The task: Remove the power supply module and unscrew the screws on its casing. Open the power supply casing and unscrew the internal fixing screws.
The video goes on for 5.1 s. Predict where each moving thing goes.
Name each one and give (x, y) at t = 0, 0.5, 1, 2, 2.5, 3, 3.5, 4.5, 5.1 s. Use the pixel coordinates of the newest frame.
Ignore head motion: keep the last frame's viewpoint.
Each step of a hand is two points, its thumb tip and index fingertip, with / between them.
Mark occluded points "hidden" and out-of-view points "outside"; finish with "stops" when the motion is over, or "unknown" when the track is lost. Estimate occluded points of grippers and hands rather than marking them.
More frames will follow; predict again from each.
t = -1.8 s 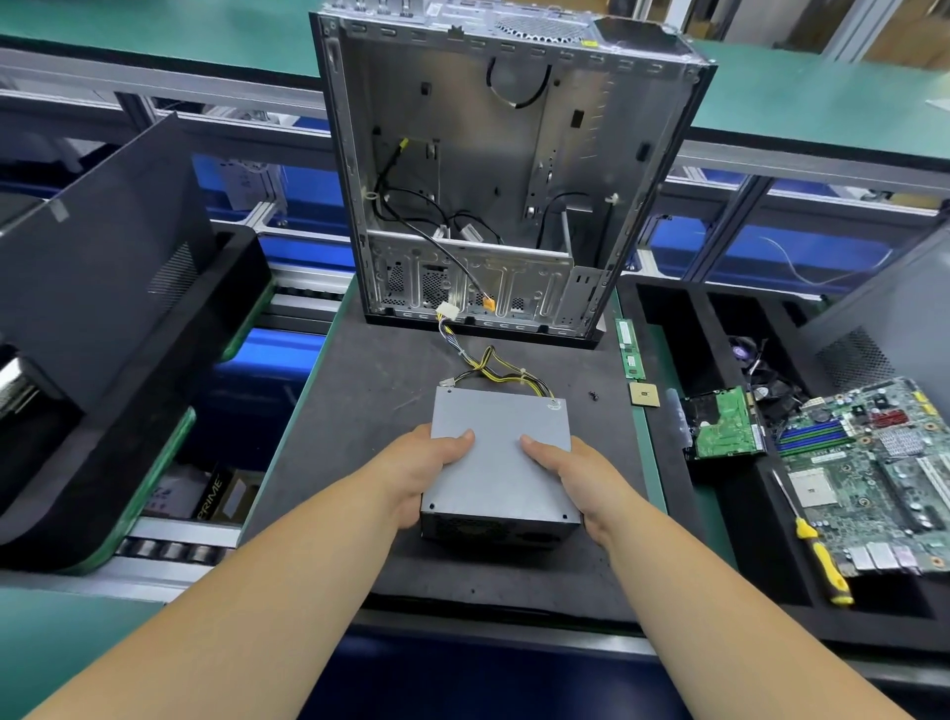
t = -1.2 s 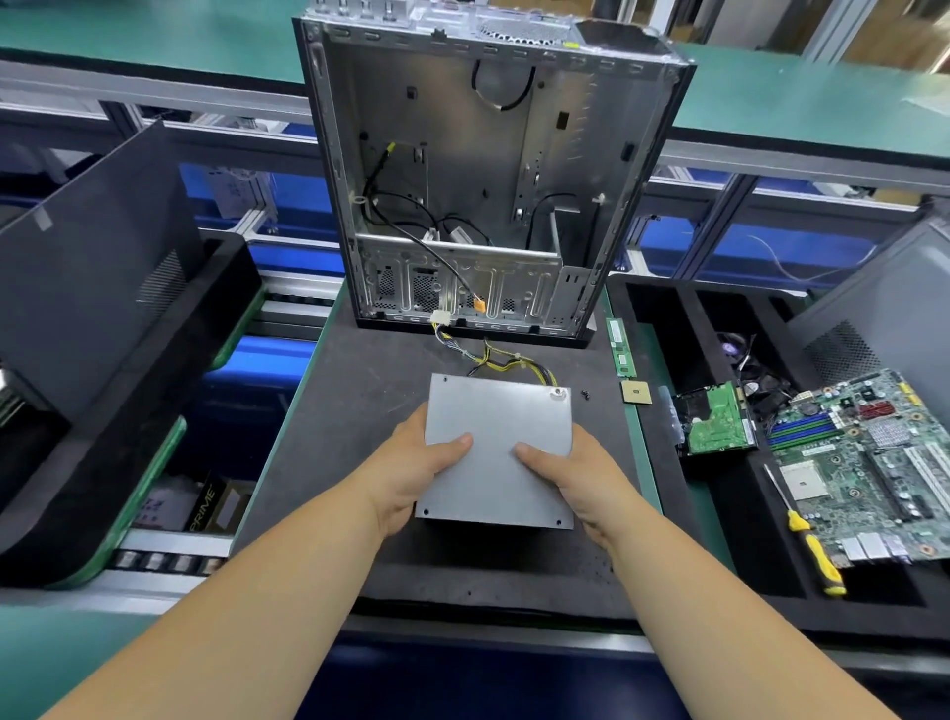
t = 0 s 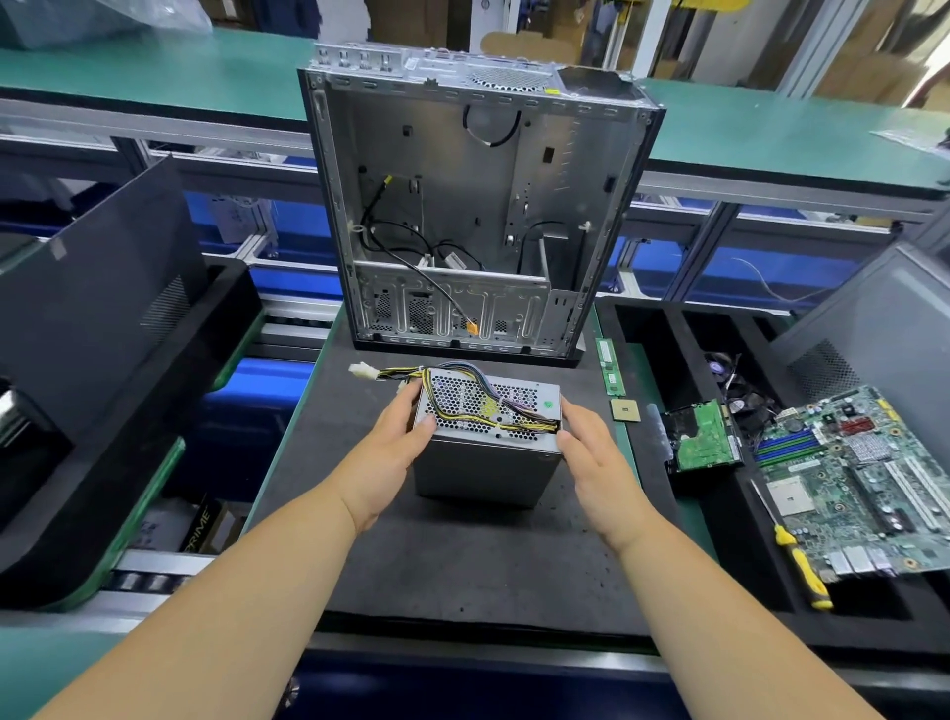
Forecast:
power supply unit body: (487, 438) (489, 438) (488, 437) (486, 439) (482, 504) (496, 524) (494, 526) (490, 511) (490, 511)
gray U-shaped metal power supply cover: (484, 471) (486, 473) (483, 474) (484, 479) (481, 477) (497, 497) (496, 493) (496, 427) (394, 390)
left hand: (433, 413)/(420, 374) (441, 445)/(431, 393) (436, 449)/(432, 393) (462, 472)/(436, 406) (453, 450)/(438, 475) (466, 462)/(440, 492) (465, 454)/(439, 481) (446, 415)/(441, 451) (332, 363)/(329, 373)
right hand: (562, 432)/(548, 396) (562, 432)/(543, 394) (510, 485)/(549, 387) (510, 481)/(546, 403) (507, 432)/(538, 447) (509, 466)/(521, 480) (511, 454)/(523, 487) (534, 415)/(544, 455) (394, 376)/(451, 356)

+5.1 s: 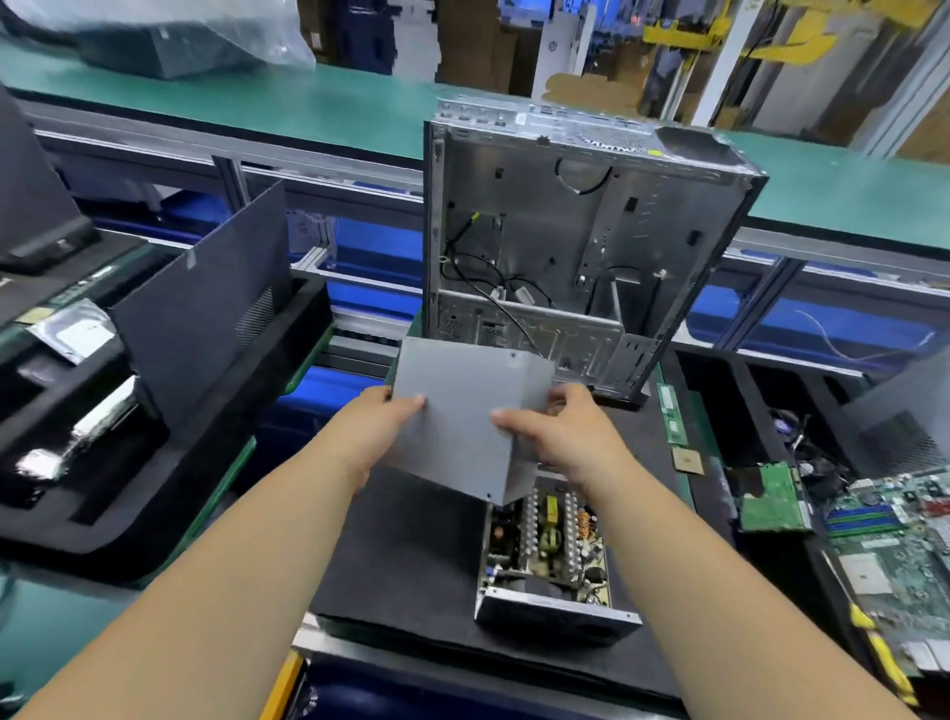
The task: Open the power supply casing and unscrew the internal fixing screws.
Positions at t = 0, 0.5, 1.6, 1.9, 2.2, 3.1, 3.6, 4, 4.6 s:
gray U-shaped metal power supply cover: (465, 417) (402, 399) (429, 405) stops
yellow and black screwdriver: (867, 625) (867, 625) (867, 625) (867, 625) (867, 625) (864, 624) (851, 557) (740, 529) (655, 519)
left hand: (423, 389)/(414, 396) (367, 402)/(384, 405) (379, 367)/(386, 367) (475, 407)/(471, 412) (586, 449)/(600, 443) (745, 524)/(776, 502) (643, 500)/(662, 476) (545, 480)/(549, 457) (552, 462)/(552, 466)
right hand: (491, 410)/(534, 393) (401, 468)/(431, 384) (415, 425)/(436, 406) (557, 412)/(570, 443) (680, 457)/(677, 447) (854, 631)/(871, 611) (845, 558)/(863, 556) (738, 528)/(711, 515) (612, 517)/(624, 517)

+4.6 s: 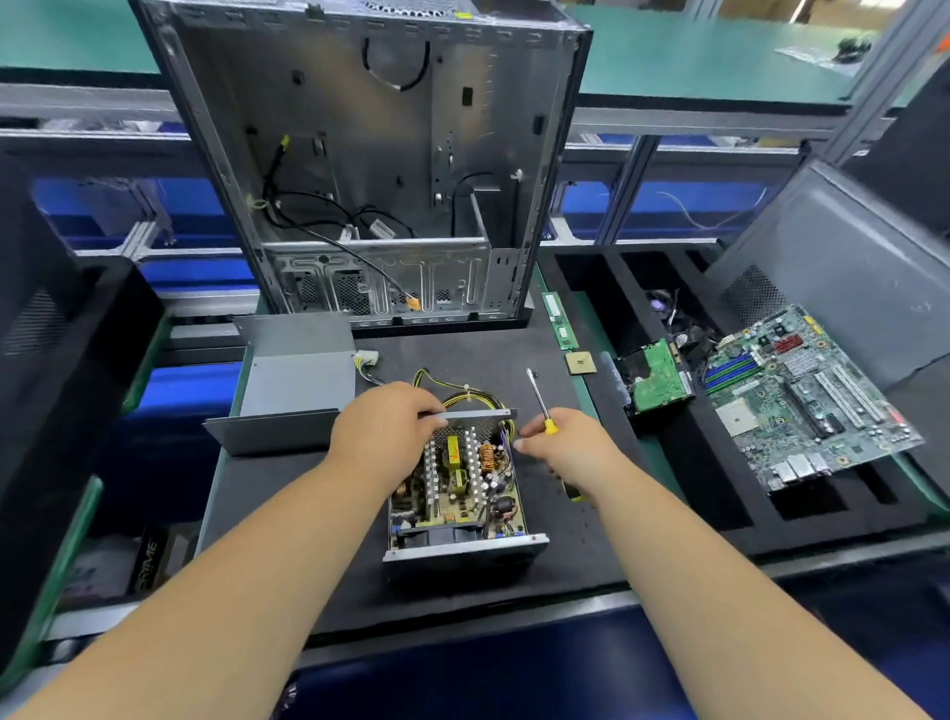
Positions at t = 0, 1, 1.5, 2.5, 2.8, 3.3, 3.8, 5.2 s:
power supply unit body: (460, 490) (478, 466) (481, 462) (487, 439) (496, 436) stops
yellow and black screwdriver: (552, 432) (564, 456) (575, 448) (587, 377) (596, 362) (648, 324) (623, 334) (624, 340)
left hand: (441, 407)/(443, 410) (442, 417)/(440, 390) (467, 428)/(465, 412) (478, 379)/(476, 393) (563, 416)/(549, 358) (548, 408)/(548, 388) (551, 408)/(557, 393) (563, 406)/(559, 398)
right hand: (514, 442)/(526, 438) (518, 484)/(547, 476) (539, 486)/(547, 474) (532, 374)/(560, 392) (586, 382)/(575, 356) (638, 323)/(650, 304) (610, 313)/(628, 310) (598, 302)/(624, 284)

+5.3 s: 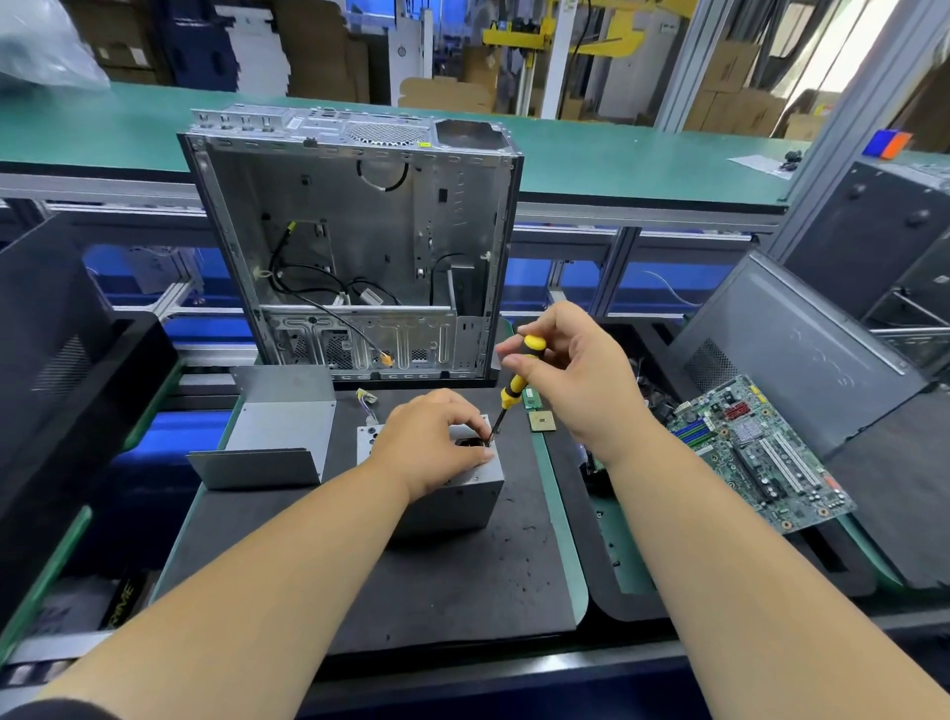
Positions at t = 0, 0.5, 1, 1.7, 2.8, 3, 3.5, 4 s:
yellow and black screwdriver: (514, 389) (503, 382) (498, 381) (500, 377) stops
right hand: (508, 360)/(524, 345) (493, 352)/(489, 331) (494, 350)/(497, 331) (486, 337)/(497, 307) (467, 335)/(495, 327) (482, 331)/(499, 321) (471, 339)/(496, 331) (506, 336)/(493, 319)

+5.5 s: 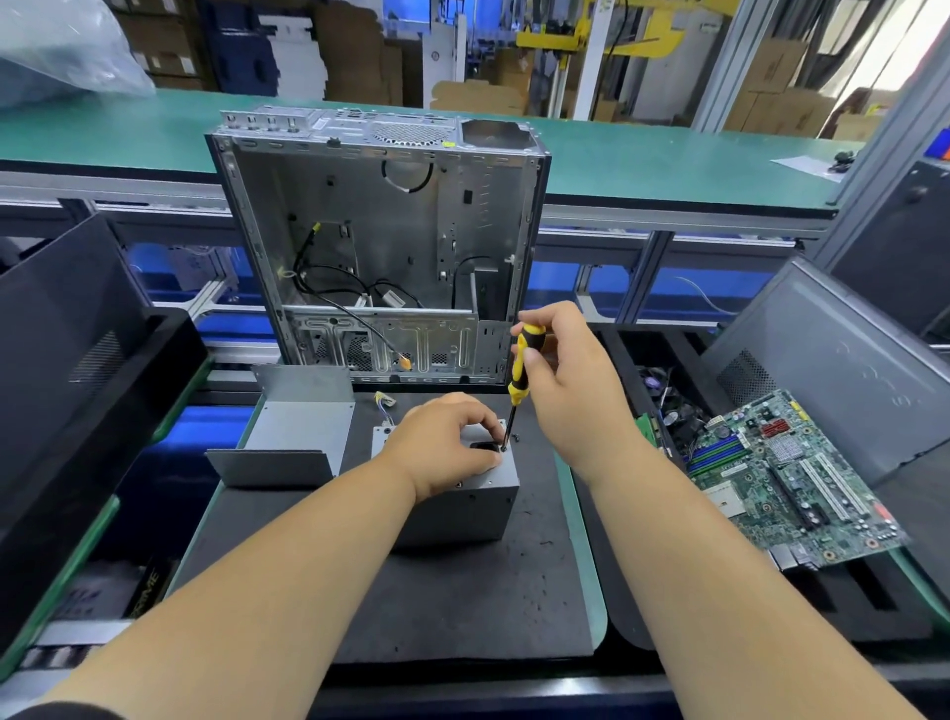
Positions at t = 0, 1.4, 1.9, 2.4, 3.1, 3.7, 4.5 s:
right hand: (524, 348)/(517, 326) (507, 354)/(526, 331) (525, 360)/(511, 332) (535, 354)/(506, 323) (514, 353)/(510, 325) (505, 364)/(508, 331) (524, 363)/(522, 326)

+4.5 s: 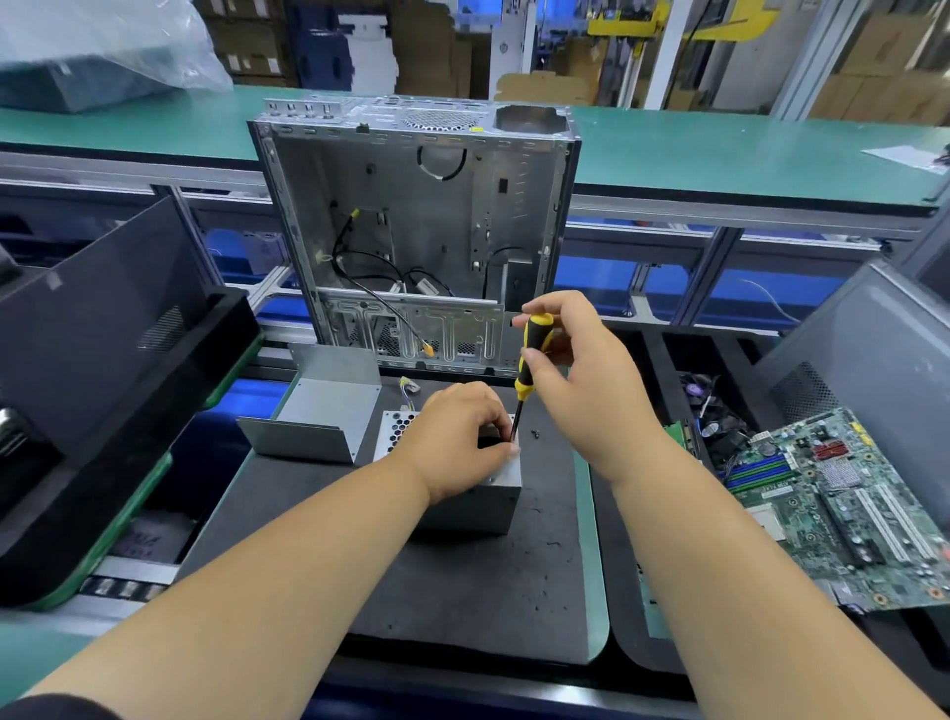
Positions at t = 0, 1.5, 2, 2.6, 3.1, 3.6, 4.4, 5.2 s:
right hand: (527, 353)/(525, 315) (528, 349)/(512, 319) (551, 352)/(533, 307) (529, 342)/(516, 310) (529, 337)/(522, 318) (536, 342)/(516, 322) (511, 352)/(516, 319) (522, 353)/(529, 330)

